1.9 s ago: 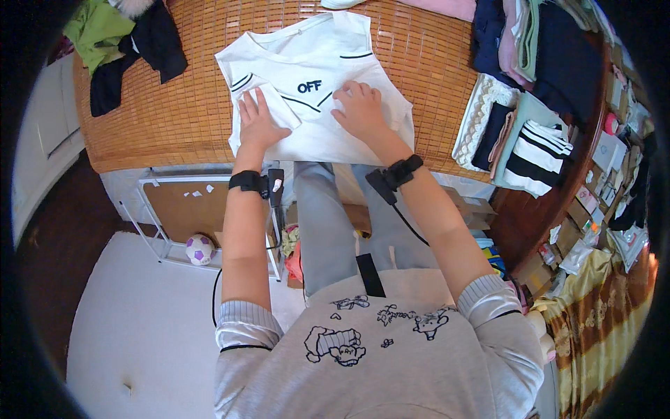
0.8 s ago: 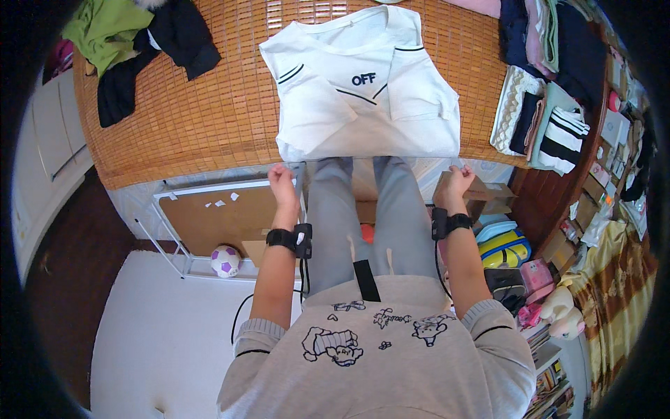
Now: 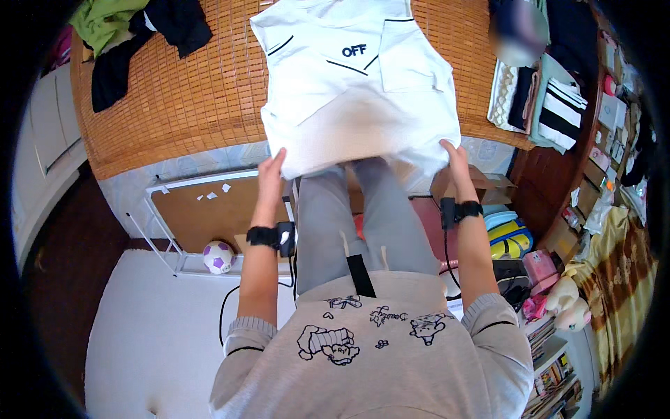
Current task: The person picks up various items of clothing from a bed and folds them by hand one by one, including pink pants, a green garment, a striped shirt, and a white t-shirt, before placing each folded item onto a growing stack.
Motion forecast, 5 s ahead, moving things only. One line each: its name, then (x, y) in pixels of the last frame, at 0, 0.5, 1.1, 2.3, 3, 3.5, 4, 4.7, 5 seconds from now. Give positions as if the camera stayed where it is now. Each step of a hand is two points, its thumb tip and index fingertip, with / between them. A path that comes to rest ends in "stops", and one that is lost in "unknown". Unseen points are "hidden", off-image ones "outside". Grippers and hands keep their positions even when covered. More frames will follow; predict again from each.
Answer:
white t-shirt with OFF print: (358, 86) (356, 97) (355, 110) (332, 57) (345, 63) (365, 66) (374, 67) (379, 70) (393, 72)
left hand: (284, 149)/(291, 157) (284, 174)/(287, 178) (282, 194)/(288, 199) (218, 54)/(204, 50) (303, 123)/(291, 89) (312, 46)/(304, 27) (324, 57)/(312, 50) (331, 63)/(315, 55) (351, 68)/(341, 67)
right hand: (443, 140)/(440, 139) (438, 165)/(434, 163) (437, 186)/(435, 187) (444, 18)/(439, 13) (398, 76)/(409, 48) (390, 113)/(394, 124) (391, 118)/(390, 113) (402, 114)/(393, 112) (417, 115)/(406, 114)

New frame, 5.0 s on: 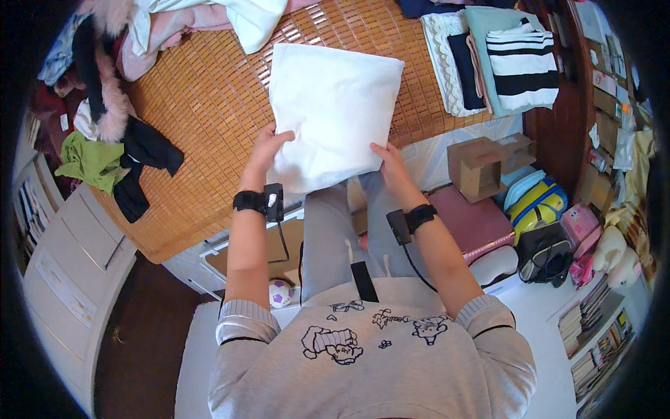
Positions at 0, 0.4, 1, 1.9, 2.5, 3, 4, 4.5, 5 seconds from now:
white t-shirt with OFF print: (333, 115) (345, 108) (332, 88) (340, 84) (338, 86) (333, 91) (365, 146) (516, 60) (497, 60)
left hand: (294, 133)/(291, 131) (288, 95)/(289, 87) (285, 128)/(284, 123) (287, 112)/(263, 86) (286, 103)/(272, 72) (290, 107)/(262, 91) (329, 171)/(329, 160) (479, 102)/(458, 68) (483, 87)/(460, 67)
right hand: (373, 143)/(367, 142) (414, 91)/(401, 95) (398, 114)/(397, 116) (398, 67)/(395, 60) (396, 68)/(396, 68) (379, 93)/(396, 83) (409, 135)/(413, 124) (574, 80)/(583, 82) (541, 69)/(537, 66)

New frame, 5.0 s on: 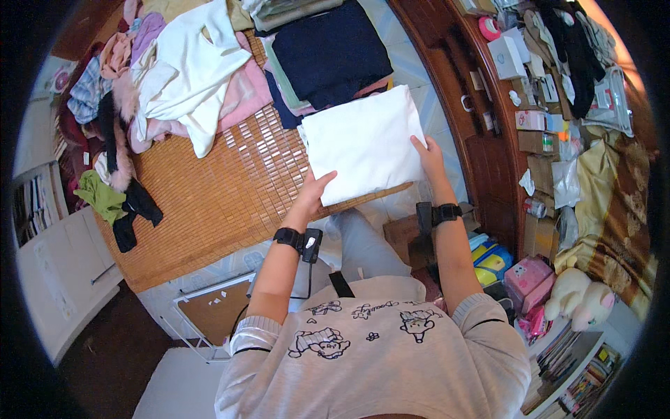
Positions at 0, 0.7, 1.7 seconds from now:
white t-shirt with OFF print: (364, 145) (333, 38) (328, 52)
left hand: (335, 173)/(326, 160) (297, 68)/(274, 50) (275, 150)/(252, 134)
right hand: (413, 139)/(414, 136) (397, 25)/(394, 24) (344, 41)/(344, 17)

